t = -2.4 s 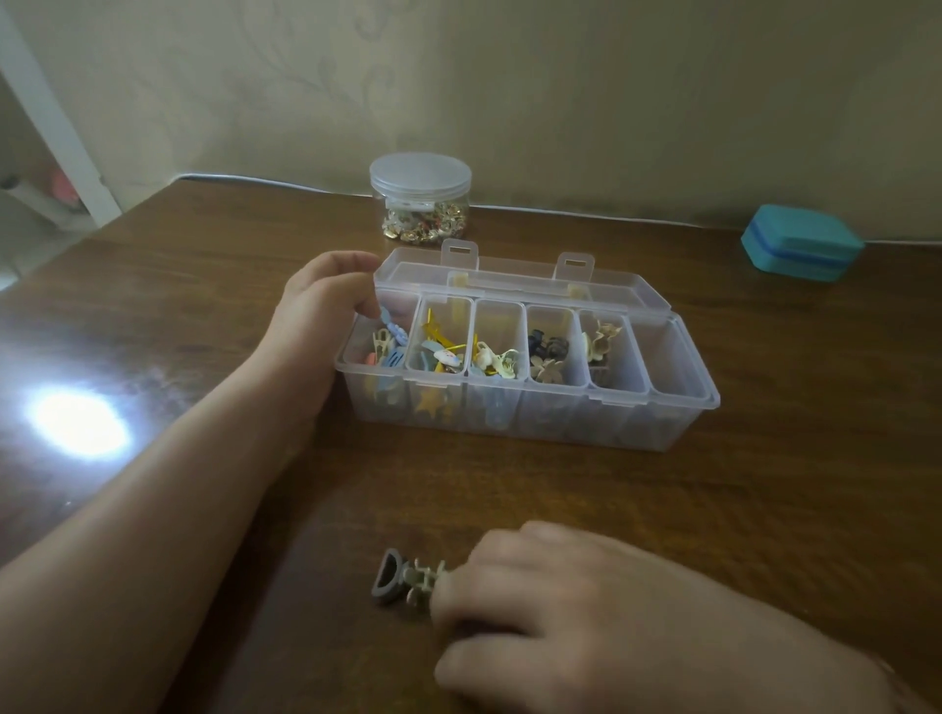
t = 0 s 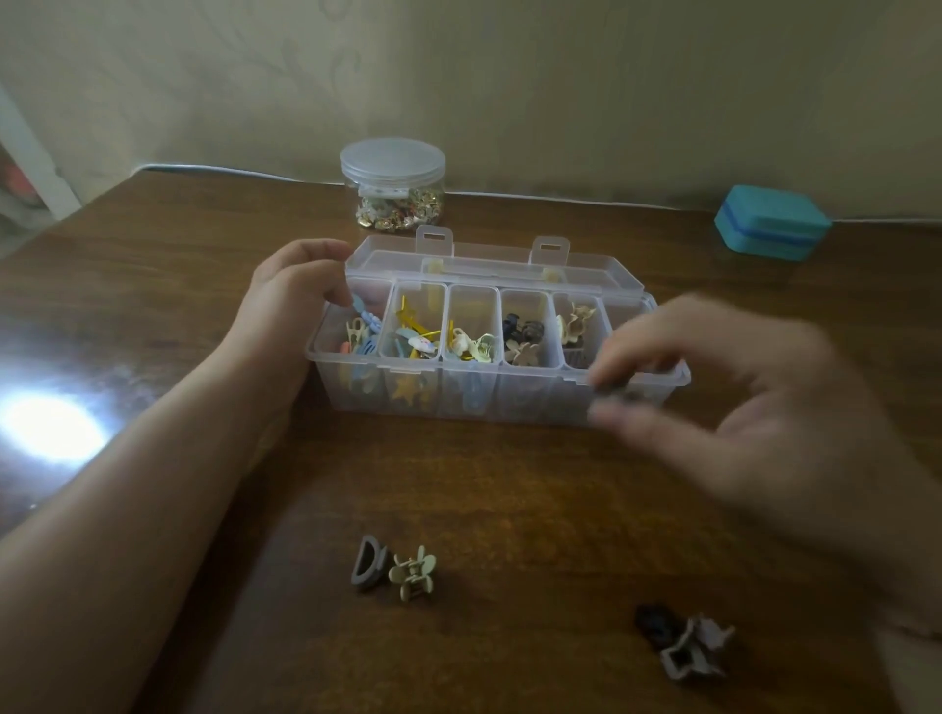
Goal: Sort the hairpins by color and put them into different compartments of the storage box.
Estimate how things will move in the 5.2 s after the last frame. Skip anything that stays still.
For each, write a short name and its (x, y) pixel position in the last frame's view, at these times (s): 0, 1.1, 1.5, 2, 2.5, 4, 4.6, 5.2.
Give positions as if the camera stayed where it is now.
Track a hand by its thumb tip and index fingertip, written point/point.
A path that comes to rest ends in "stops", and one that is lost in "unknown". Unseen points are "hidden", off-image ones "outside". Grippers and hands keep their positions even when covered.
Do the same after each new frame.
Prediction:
bunch of black and taupe hair clips: (671, 642) (618, 509) (619, 499) (651, 345) (632, 343) stops

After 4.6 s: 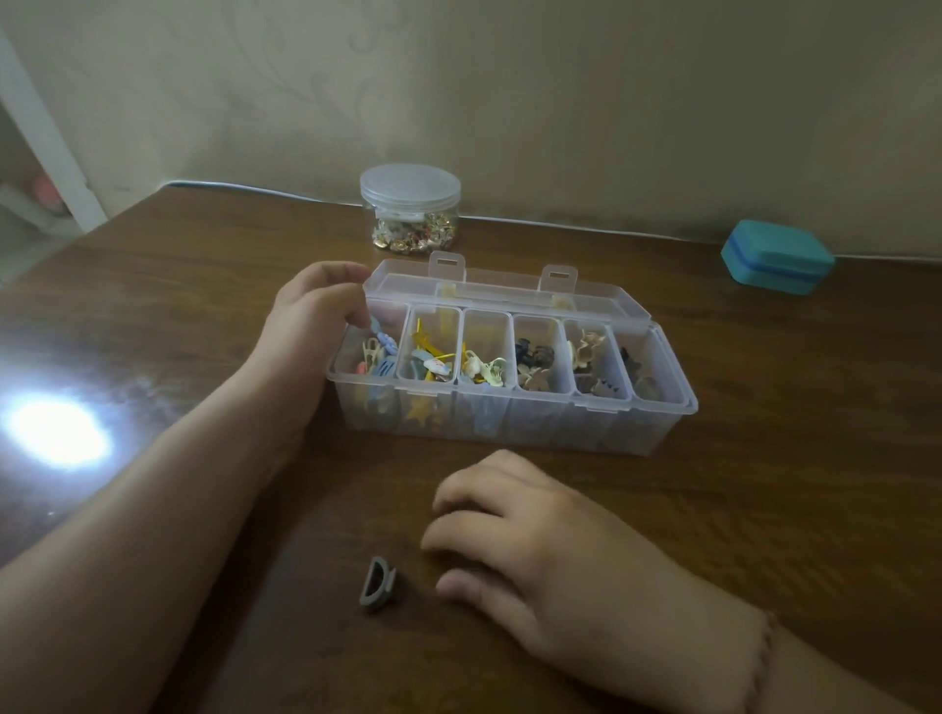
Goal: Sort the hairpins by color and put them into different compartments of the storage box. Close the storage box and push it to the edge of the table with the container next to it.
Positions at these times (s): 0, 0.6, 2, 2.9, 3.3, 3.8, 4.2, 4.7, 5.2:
clear storage box with yellow handle: (511, 384) (511, 384) (522, 370) (528, 340) (571, 340) (608, 288) (583, 215) (577, 210) (577, 210)
round clear jar of gold trinkets: (411, 209) (411, 209) (411, 209) (411, 209) (411, 209) (411, 209) (411, 209) (411, 209) (470, 77)
left hand: (363, 326)/(383, 276) (364, 325)/(384, 275) (360, 235)/(365, 312) (438, 367)/(442, 297) (504, 358)/(473, 312) (537, 331)/(509, 286) (548, 205)/(527, 179) (466, 217)/(408, 139) (513, 113)/(459, 44)
right hand: (437, 577)/(416, 538) (466, 452)/(475, 342) (821, 234)/(698, 239) (611, 373)/(599, 305) (657, 364)/(675, 295) (677, 286)/(703, 214) (638, 221)/(643, 186) (626, 222)/(663, 150) (721, 268)/(757, 221)

